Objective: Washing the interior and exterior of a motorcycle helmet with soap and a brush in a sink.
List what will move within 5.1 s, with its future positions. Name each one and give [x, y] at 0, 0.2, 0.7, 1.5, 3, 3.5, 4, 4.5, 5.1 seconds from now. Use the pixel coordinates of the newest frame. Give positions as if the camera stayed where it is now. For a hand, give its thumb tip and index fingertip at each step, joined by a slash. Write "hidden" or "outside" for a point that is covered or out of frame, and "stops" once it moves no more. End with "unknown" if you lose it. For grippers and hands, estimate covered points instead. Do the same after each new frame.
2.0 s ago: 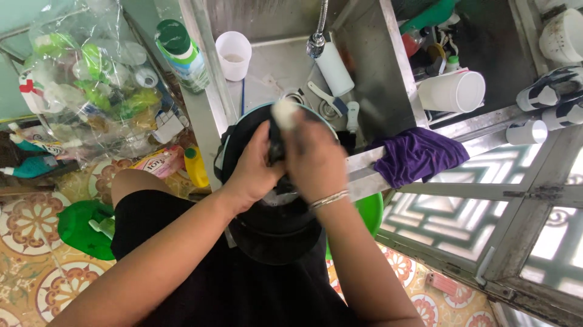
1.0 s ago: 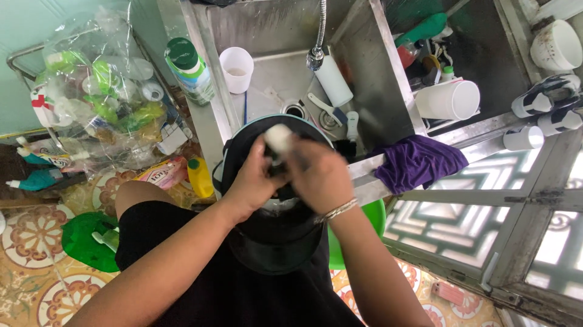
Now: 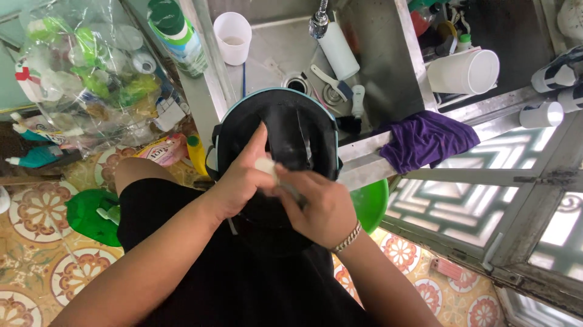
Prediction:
light blue helmet with black lining: [275, 159] [279, 159] [287, 136] [285, 141] [287, 163] [287, 165] [284, 163] stops
white and grey scrub brush: [275, 176] [309, 170] [294, 164] [305, 168] [303, 180] [311, 176] [291, 154] [284, 168] [299, 165]
left hand: [270, 184]/[270, 118] [270, 178]/[259, 116] [251, 160]/[256, 125] [250, 182]/[257, 176] [278, 222]/[287, 187] [274, 225]/[281, 189] [280, 209]/[265, 199] [277, 179]/[265, 167] [282, 188]/[273, 176]
right hand: [290, 183]/[287, 173] [311, 176]/[314, 157] [291, 176]/[300, 173] [307, 175]/[313, 167] [308, 187]/[317, 172] [301, 197]/[309, 184] [297, 169]/[297, 152] [285, 180]/[283, 167] [310, 179]/[317, 173]

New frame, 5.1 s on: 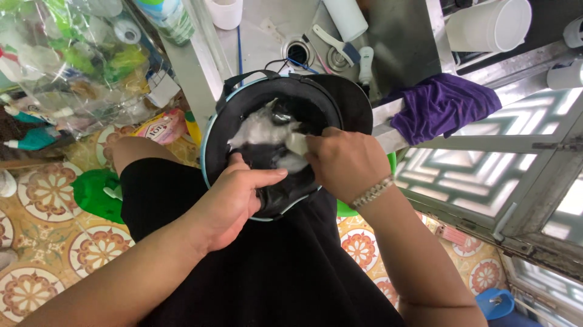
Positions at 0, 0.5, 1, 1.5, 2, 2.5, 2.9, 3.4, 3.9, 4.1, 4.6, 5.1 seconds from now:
light blue helmet with black lining: [278, 144] [279, 147] [277, 149] [312, 88] [316, 60] [319, 10] outside outside [377, 20] [382, 3] [369, 13] [312, 60]
white and grey scrub brush: [299, 144] [364, 111] hidden hidden hidden hidden hidden hidden hidden hidden hidden hidden
left hand: [279, 170]/[270, 157] [276, 173]/[266, 161] [274, 163]/[249, 153] [268, 81]/[253, 65] [267, 53]/[260, 30] outside outside outside outside outside outside outside
right hand: [311, 159]/[318, 152] [355, 132]/[360, 109] [353, 105]/[338, 110] [383, 97]/[375, 111] [376, 81]/[372, 88] [340, 36]/[348, 31] [358, 11]/[377, 0] [370, 48]/[381, 42] [383, 58]/[387, 59] [391, 25]/[398, 29] [375, 37]/[397, 34] [340, 58]/[361, 42]

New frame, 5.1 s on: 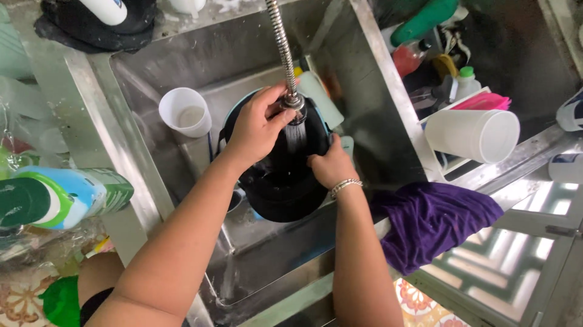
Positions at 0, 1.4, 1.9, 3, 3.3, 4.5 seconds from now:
light blue helmet with black lining: [281, 159] [278, 167] [296, 133] [310, 122] [315, 120] [307, 139]
flexible chrome faucet sprayer: [293, 105] [306, 103] [301, 108] [295, 108] [286, 108] [275, 102]
left hand: [293, 113]/[296, 82] [301, 109]/[302, 79] [297, 111]/[298, 82] [289, 109]/[291, 85] [282, 108]/[284, 87] [275, 104]/[272, 85]
right hand: [311, 159]/[335, 133] [307, 160]/[329, 134] [322, 142]/[340, 124] [334, 135]/[354, 117] [341, 135]/[362, 118] [337, 149]/[354, 134]

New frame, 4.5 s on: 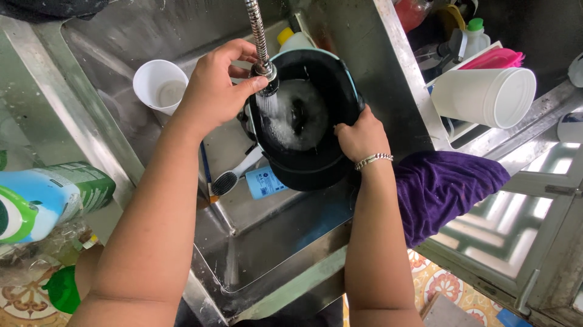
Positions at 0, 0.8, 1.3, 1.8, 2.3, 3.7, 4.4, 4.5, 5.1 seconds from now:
light blue helmet with black lining: [303, 118] [290, 145] [274, 141] [274, 144] [280, 139] [271, 125] stops
flexible chrome faucet sprayer: [265, 78] [271, 74] [278, 76] [279, 71] [279, 76] [274, 69] stops
left hand: [265, 82]/[260, 58] [265, 80]/[266, 54] [268, 82]/[271, 55] [265, 81]/[268, 52] [263, 83]/[267, 58] [236, 125]/[217, 98] [236, 131]/[206, 95] [238, 130]/[206, 96] [236, 133]/[205, 104]
right hand: [338, 127]/[355, 109] [325, 147]/[340, 126] [305, 137]/[324, 120] [304, 141]/[322, 122] [312, 140]/[331, 123] [245, 109]/[265, 96] [249, 106]/[262, 86] [252, 104]/[256, 91] [251, 80]/[260, 79]

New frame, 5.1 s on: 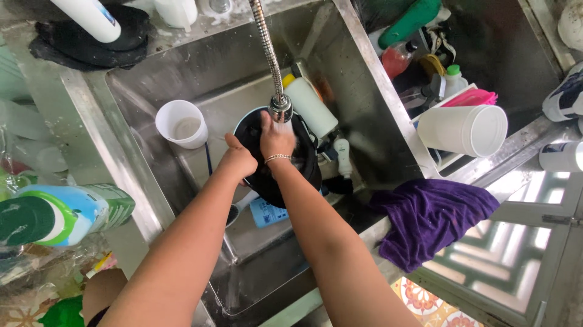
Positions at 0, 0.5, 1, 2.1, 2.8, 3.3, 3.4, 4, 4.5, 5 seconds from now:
right hand: [261, 116]/[269, 115] [257, 139]/[263, 137] [261, 146]/[264, 135] [262, 151]/[269, 139] [260, 143]/[266, 131] [263, 151]/[272, 135] [264, 157]/[270, 143] [259, 139]/[265, 139] [268, 150]/[274, 136] [262, 161]/[262, 144]

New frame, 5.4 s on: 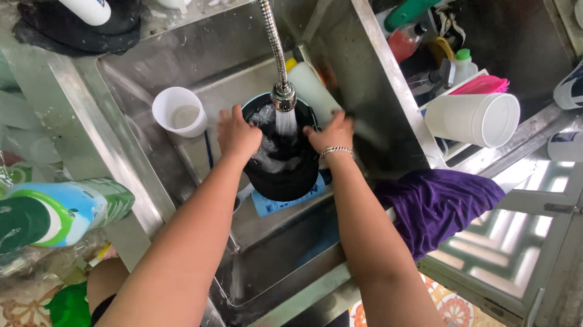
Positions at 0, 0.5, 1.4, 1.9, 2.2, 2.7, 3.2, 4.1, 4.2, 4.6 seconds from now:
light blue helmet with black lining: [281, 147] [288, 152] [279, 176] [274, 170] [273, 161] [277, 150] [273, 144] [261, 120] stops
left hand: [252, 125]/[237, 109] [270, 111]/[249, 114] [276, 136]/[273, 128] [283, 164]/[273, 146] [291, 133]/[284, 136] [306, 140]/[296, 148] [307, 131]/[293, 144] [282, 106]/[275, 99] [279, 102]/[276, 98] [283, 111]/[275, 101]
right hand: [307, 126]/[325, 112] [320, 142]/[329, 145] [309, 165]/[320, 172] [307, 163]/[315, 172] [299, 153]/[315, 158] [306, 127]/[314, 118] [304, 143]/[310, 123] [290, 147]/[303, 109] stops

